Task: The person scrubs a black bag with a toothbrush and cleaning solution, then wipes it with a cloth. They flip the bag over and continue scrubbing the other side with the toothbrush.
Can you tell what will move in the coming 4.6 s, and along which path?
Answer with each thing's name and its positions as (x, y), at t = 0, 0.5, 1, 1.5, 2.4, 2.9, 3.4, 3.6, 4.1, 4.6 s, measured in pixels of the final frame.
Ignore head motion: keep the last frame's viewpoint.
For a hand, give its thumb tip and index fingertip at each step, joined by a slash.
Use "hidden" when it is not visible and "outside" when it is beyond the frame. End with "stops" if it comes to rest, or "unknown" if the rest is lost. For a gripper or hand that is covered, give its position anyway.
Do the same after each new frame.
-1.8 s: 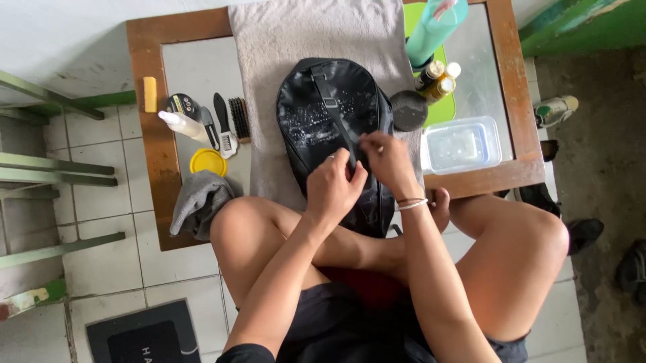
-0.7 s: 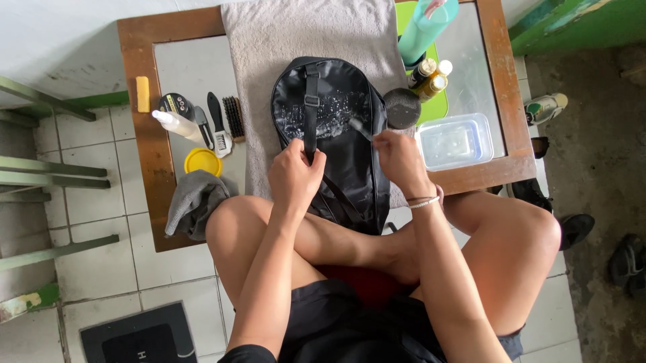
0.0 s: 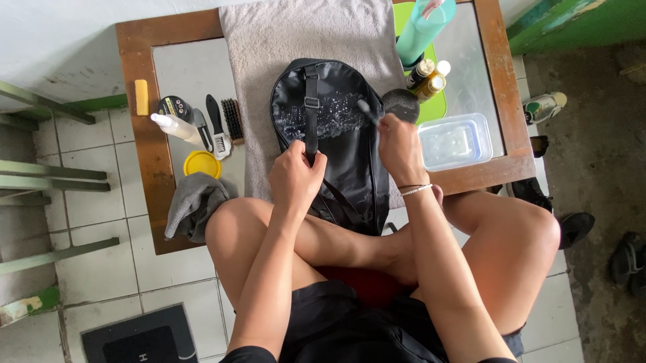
toothbrush: (372, 118) (370, 114) (365, 109) (347, 115) (293, 127) (287, 125) (295, 115) (296, 126) (294, 136) (299, 137)
left hand: (317, 155)/(309, 165) (321, 153)/(312, 166) (323, 153)/(312, 165) (325, 152)/(317, 163) (349, 153)/(335, 164) stops
right hand: (381, 128)/(380, 128) (380, 126)/(377, 123) (374, 124)/(370, 122) (357, 123)/(354, 122) (307, 133)/(305, 133) (300, 130)/(300, 131) (307, 122)/(306, 123) (308, 132)/(311, 131) (305, 141)/(309, 141) (311, 141)/(315, 141)

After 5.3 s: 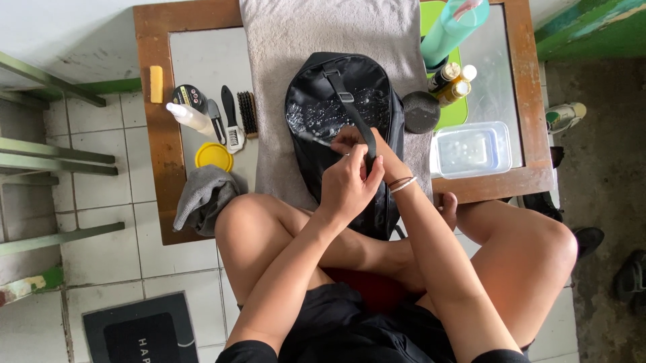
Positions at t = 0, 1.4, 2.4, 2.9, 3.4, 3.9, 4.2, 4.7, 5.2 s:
toothbrush: (322, 142) (332, 135) (318, 118) (328, 123) (325, 131) (331, 129) (334, 131) (335, 136) (337, 143)
right hand: (332, 148)/(333, 146) (339, 140)/(340, 143) (331, 127)/(334, 129) (345, 129)/(338, 132) (338, 138)/(338, 138) (344, 138)/(348, 139) (346, 138)/(350, 139) (345, 145)/(350, 147) (352, 147)/(352, 149)

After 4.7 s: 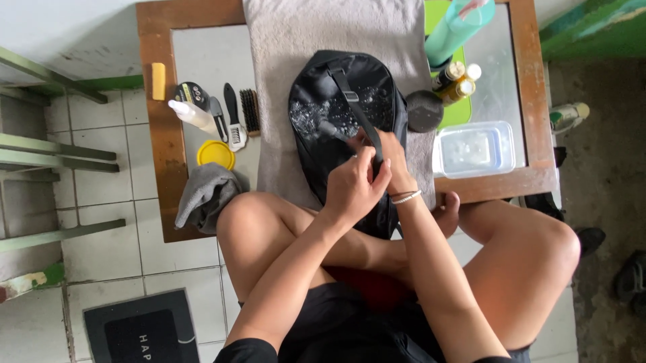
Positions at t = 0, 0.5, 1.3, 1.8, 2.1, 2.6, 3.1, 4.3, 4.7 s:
toothbrush: (340, 135) (342, 142) (355, 117) (340, 125) (368, 117) (369, 118) (365, 120) (377, 137) (378, 129)
left hand: (389, 162)/(375, 162) (391, 162)/(378, 160) (388, 163)/(376, 160) (391, 164)/(378, 161) (390, 164)/(378, 162) (389, 163)/(377, 162) (339, 149)/(327, 155) (323, 146)/(315, 154) (323, 145)/(314, 153)
right hand: (350, 144)/(355, 147) (357, 147)/(357, 149) (375, 130)/(372, 132) (354, 131)/(359, 132) (374, 123)/(378, 125) (377, 124)/(381, 125) (377, 128)/(384, 130) (386, 146)/(397, 149) (386, 138)/(397, 143)

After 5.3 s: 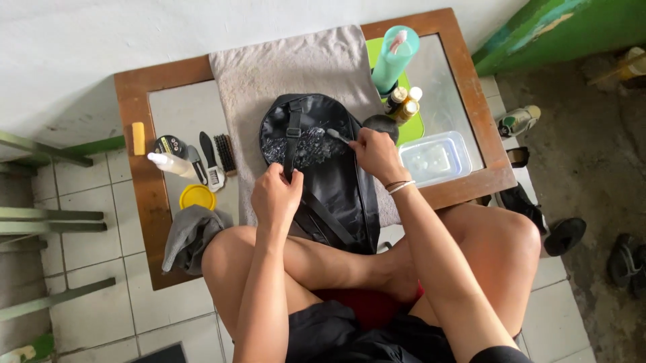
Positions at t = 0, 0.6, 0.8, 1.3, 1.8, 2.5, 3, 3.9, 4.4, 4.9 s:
toothbrush: (344, 140) (343, 134) (350, 131) (352, 139) (355, 133) (360, 142) (355, 157) (354, 145) (347, 141) (382, 122)
right hand: (352, 146)/(361, 148) (348, 140)/(363, 146) (357, 137)/(370, 142) (360, 144)/(371, 148) (362, 139)/(371, 144) (367, 148)/(374, 151) (363, 162)/(371, 165) (360, 151)/(371, 157) (352, 148)/(363, 149) (388, 138)/(393, 118)

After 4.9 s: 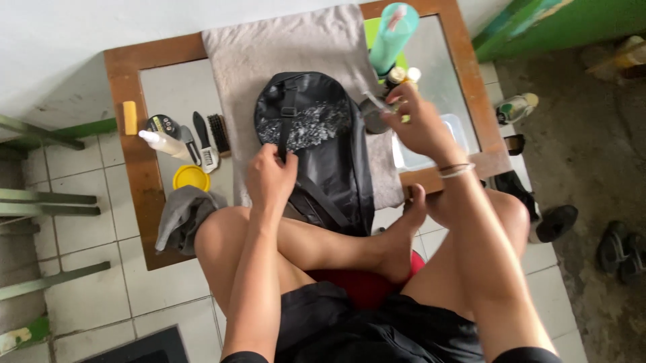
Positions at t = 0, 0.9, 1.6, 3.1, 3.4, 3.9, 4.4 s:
toothbrush: (380, 104) (426, 157) (422, 149) (343, 123) (344, 127) (342, 116) (333, 124)
left hand: (290, 156)/(283, 162) (280, 166)/(271, 164) (280, 165)/(271, 164) (282, 156)/(275, 164) stops
right hand: (386, 120)/(391, 100) (434, 164)/(433, 158) (431, 159)/(430, 154) (358, 123)/(360, 124) (359, 126)/(364, 127) (353, 118)/(363, 121) (346, 121)/(361, 128)

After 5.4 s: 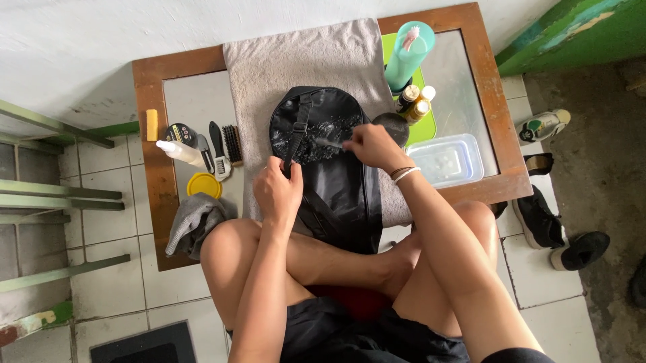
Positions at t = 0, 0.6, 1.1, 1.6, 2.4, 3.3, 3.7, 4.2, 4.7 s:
toothbrush: (334, 144) (328, 141) (316, 151) (291, 154) (288, 152) (288, 153) (292, 158) (296, 165) (302, 167)
left hand: (293, 164)/(286, 172) (294, 165)/(288, 174) (331, 179)/(323, 183) (341, 174)/(334, 172) stops
right hand: (345, 147)/(359, 150) (339, 143)/(350, 149) (329, 152)/(334, 154) (302, 157)/(315, 163) (298, 154)/(310, 159) (299, 155)/(311, 161) (303, 162)/(316, 166) (308, 166)/(320, 172) (313, 168)/(328, 174)

